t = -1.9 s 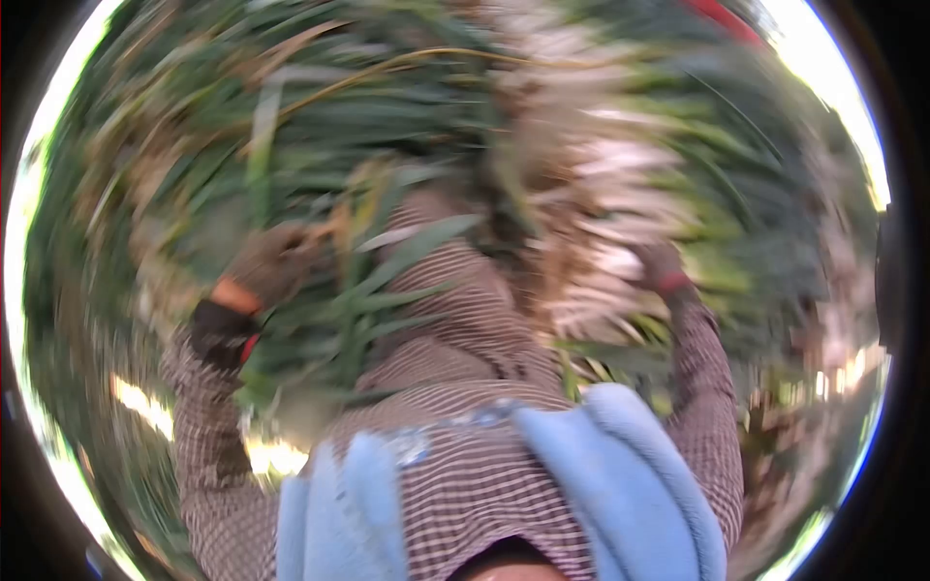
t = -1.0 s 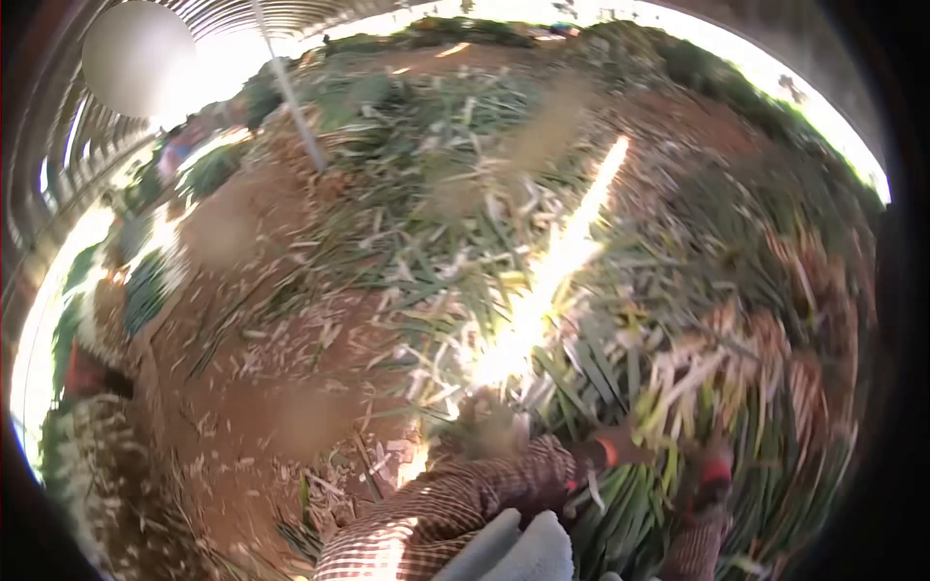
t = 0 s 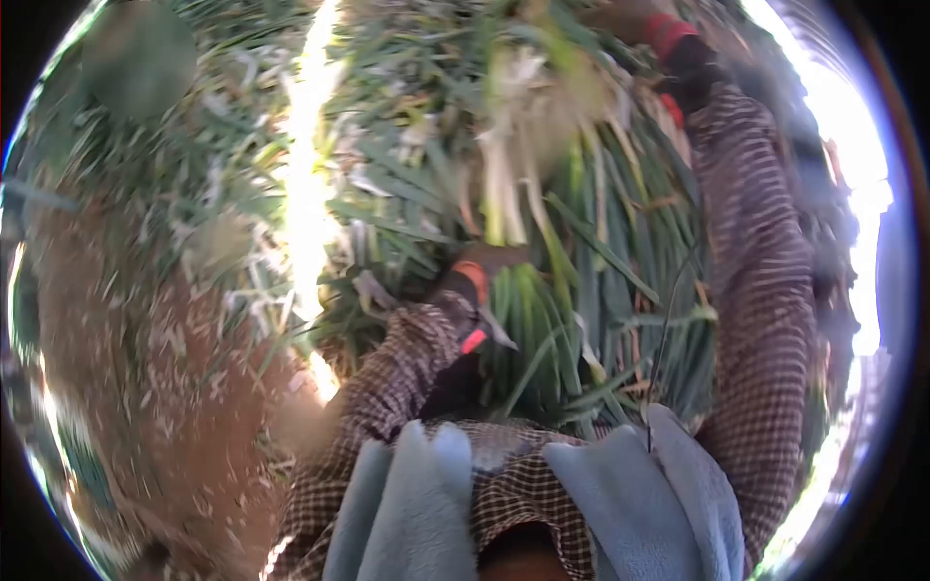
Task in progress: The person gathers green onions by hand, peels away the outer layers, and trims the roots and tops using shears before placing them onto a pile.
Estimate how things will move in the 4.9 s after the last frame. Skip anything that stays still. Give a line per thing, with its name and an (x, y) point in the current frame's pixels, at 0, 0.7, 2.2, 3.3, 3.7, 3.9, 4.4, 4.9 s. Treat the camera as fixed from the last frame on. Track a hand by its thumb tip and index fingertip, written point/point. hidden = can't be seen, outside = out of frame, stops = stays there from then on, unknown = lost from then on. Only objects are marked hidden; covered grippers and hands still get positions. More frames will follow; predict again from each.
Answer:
bunch of green onions: (516, 254) (519, 258) (674, 301) (683, 339) (685, 410) (665, 414) (674, 377) (686, 392)
left hand: (520, 253)/(530, 260) (505, 247)/(511, 247) (507, 262)/(492, 232) (621, 358)/(630, 322) (669, 252)/(689, 199) (671, 253)/(689, 229) (546, 108)/(537, 95) (556, 147)/(542, 98)
right hand: (599, 37)/(609, 31) (533, 222)/(533, 221) (665, 271)/(666, 266) (671, 348)/(663, 334) (678, 450)/(670, 410) (670, 454)/(649, 416) (677, 423)/(667, 401) (677, 427)/(671, 413)

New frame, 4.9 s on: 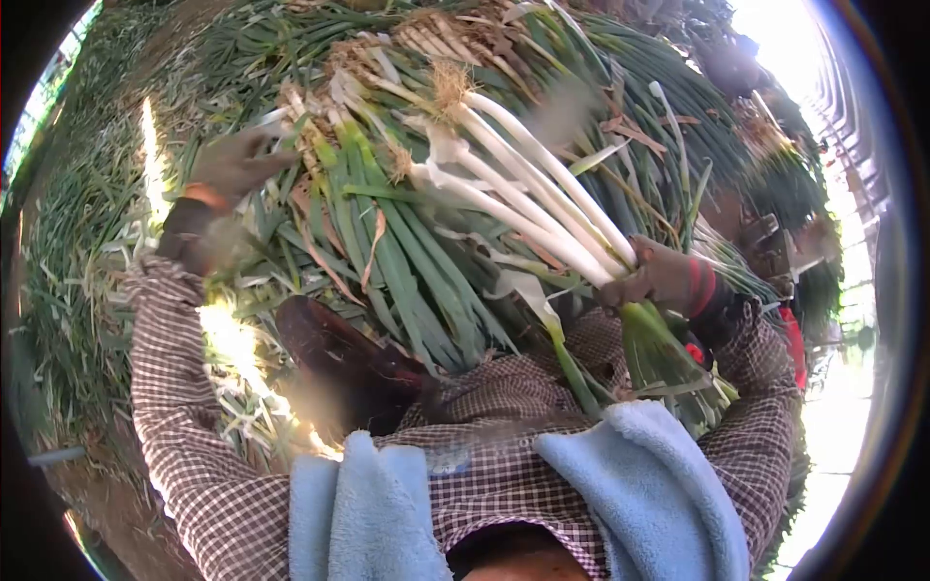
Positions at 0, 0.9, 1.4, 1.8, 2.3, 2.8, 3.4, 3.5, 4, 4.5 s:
bunch of green onions: (596, 259) (602, 291) (660, 263) (730, 259) (780, 191) hidden hidden hidden hidden hidden
loose green onion leaf: hidden hidden hidden (463, 325) (593, 289) (593, 289) (593, 289) (572, 285) (415, 360) hidden
left hand: (287, 163)/(266, 136) (478, 247)/(500, 198) (491, 230)/(493, 211) (410, 239)/(408, 227) (700, 227)/(714, 160) (521, 217)/(509, 195) (507, 239)/(494, 213) (506, 264)/(495, 231) (325, 310)/(333, 285) (300, 240)/(282, 227)
right hand: (612, 301)/(599, 290) (610, 328)/(582, 307) (660, 280)/(636, 264) (826, 179)/(811, 158) (809, 185)/(801, 164) (837, 385)/(849, 382) (673, 458)/(692, 434) (681, 434)/(691, 418) (579, 255)/(580, 240) (526, 84)/(539, 68)

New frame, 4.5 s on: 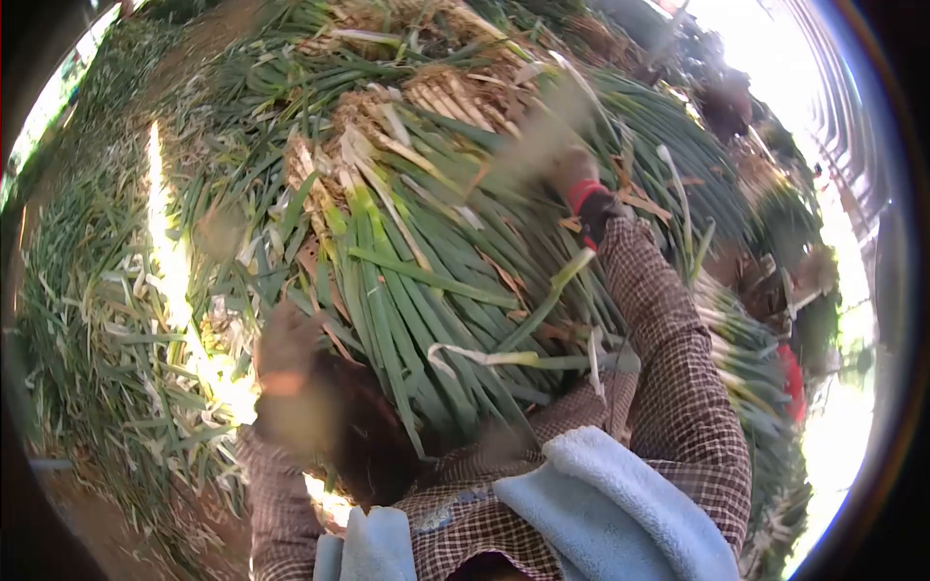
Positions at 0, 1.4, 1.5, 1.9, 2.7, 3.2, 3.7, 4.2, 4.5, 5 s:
bunch of green onions: (381, 254) (397, 250) (400, 246) (399, 233) (419, 251) (379, 280) (435, 247) (427, 251) (419, 243) (403, 282)
trimming tool with tan handle: hidden (451, 293) (446, 287) (411, 216) (472, 301) (456, 308) (471, 265) (454, 229) (436, 198) (431, 250)
left hand: (312, 318)/(293, 300) (398, 256)/(382, 246) (401, 252)/(389, 249) (414, 232)/(388, 227) (414, 267)/(410, 255) (349, 269)/(357, 258) (425, 242)/(416, 238) (434, 240)/(428, 236) (413, 209)/(410, 199) (393, 257)/(403, 250)
right hand: (539, 161)/(551, 141) (474, 333)/(480, 300) (469, 323)/(476, 293) (419, 237)/(434, 222) (486, 346)/(499, 322) (475, 349)/(490, 328) (485, 296)/(497, 284) (467, 252)/(475, 242) (442, 221)/(445, 213) (446, 277)/(462, 269)

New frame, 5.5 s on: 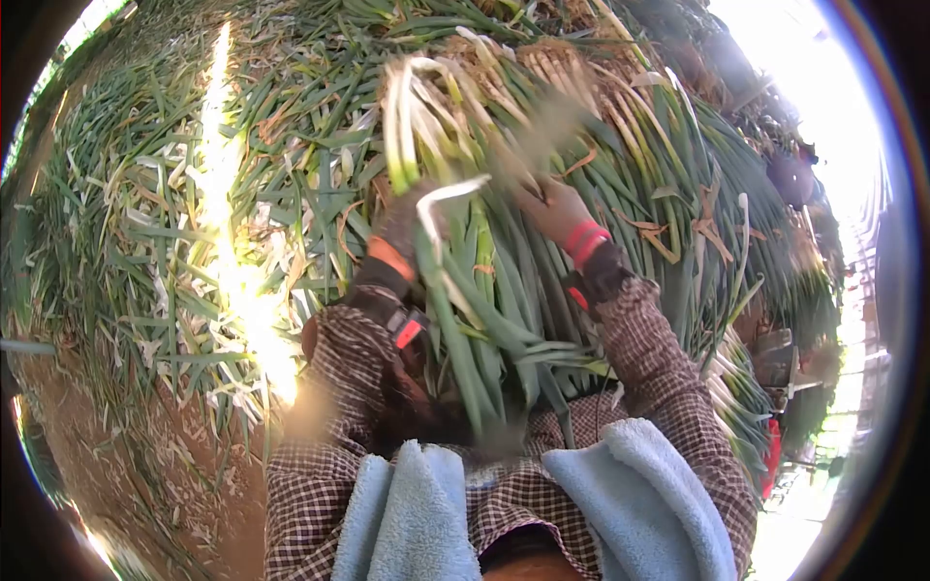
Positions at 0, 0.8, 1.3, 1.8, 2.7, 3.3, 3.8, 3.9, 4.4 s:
bunch of green onions: (436, 232) (450, 229) (475, 201) (482, 218) (442, 227) (416, 233) (441, 204) stops
trimming tool with tan handle: (516, 167) (522, 238) (532, 207) (546, 228) (474, 137) (513, 233) (509, 213) (504, 207) (520, 220)
left hand: (429, 198)/(441, 189) (461, 214)/(464, 213) (502, 192)/(480, 197) (490, 193)/(496, 191) (440, 224)/(445, 219) (402, 212)/(411, 212) (428, 199)/(433, 193) (421, 199)/(427, 191) (435, 180)/(445, 181)
right hand: (516, 196)/(531, 194) (527, 266)/(544, 258) (529, 230)/(544, 227) (544, 262)/(560, 263) (476, 159)/(491, 153) (522, 261)/(538, 254) (516, 238)/(530, 230) (510, 230)/(523, 222) (528, 249)/(543, 245)

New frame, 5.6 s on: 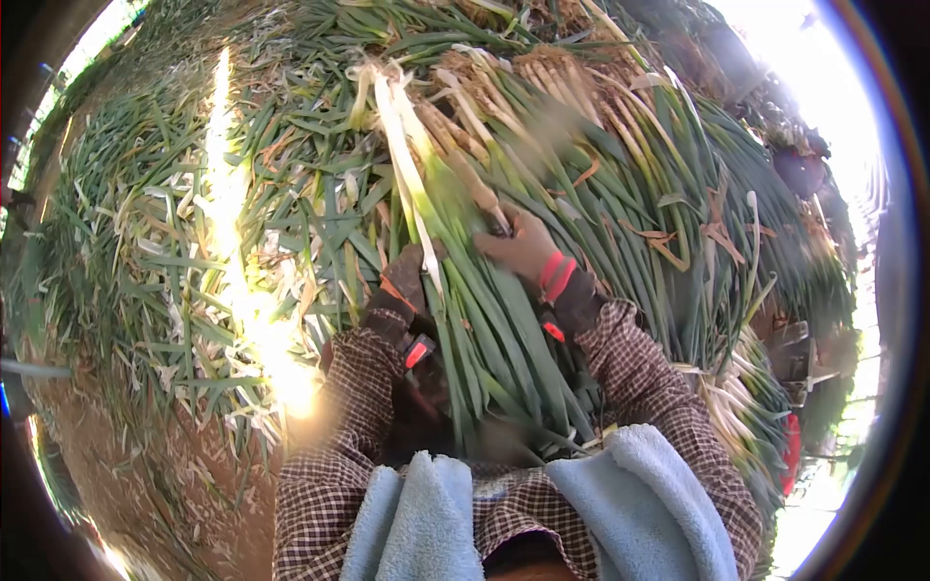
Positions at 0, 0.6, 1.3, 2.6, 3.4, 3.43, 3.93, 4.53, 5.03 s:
bunch of green onions: (448, 247) (424, 275) (427, 267) (414, 260) (436, 262) (436, 263) (450, 261) (641, 242) (586, 240)
trimming tool with tan handle: (481, 193) (507, 305) (455, 213) (494, 281) (452, 215) (452, 216) (461, 202) (707, 187) (515, 301)
left hand: (419, 239)/(436, 240) (397, 242)/(410, 238) (410, 242)/(425, 243) (400, 243)/(410, 236) (460, 243)/(451, 242) (462, 243)/(451, 241) (462, 232)/(455, 231) (644, 222)/(613, 207) (409, 238)/(397, 237)
right hand: (476, 239)/(484, 227) (520, 348)/(542, 329) (460, 241)/(480, 230) (515, 322)/(532, 302) (466, 237)/(482, 215) (467, 239)/(482, 217) (474, 224)/(490, 208) (699, 221)/(699, 209) (534, 334)/(551, 313)

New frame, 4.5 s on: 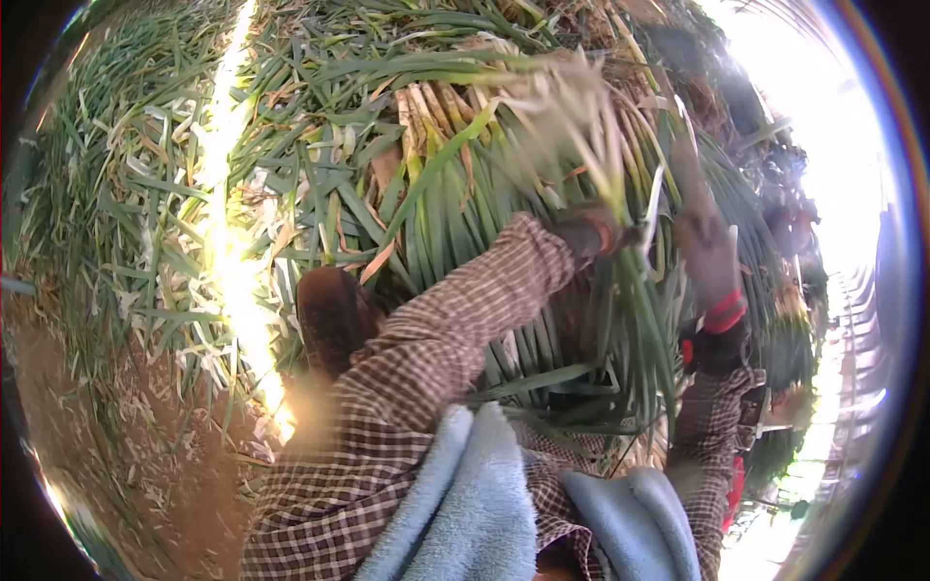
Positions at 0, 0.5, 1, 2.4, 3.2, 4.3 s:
bunch of green onions: (622, 240) (576, 218) stops
bunch of green onions: (433, 203) (433, 203) (419, 203) (403, 198) (402, 225) (384, 226)
trimming tool with tan handle: (695, 196) (492, 269) (465, 207) (441, 132) (441, 177) (478, 174)
left hand: (628, 223)/(600, 206) (399, 193)/(387, 192) (431, 198)/(402, 187) (423, 203)/(408, 183) (419, 218)/(417, 220) (401, 198)/(401, 210)
right hand: (682, 225)/(684, 215) (506, 304)/(525, 289) (472, 238)/(496, 231) (434, 150)/(458, 138) (439, 190)/(469, 194) (483, 195)/(501, 198)

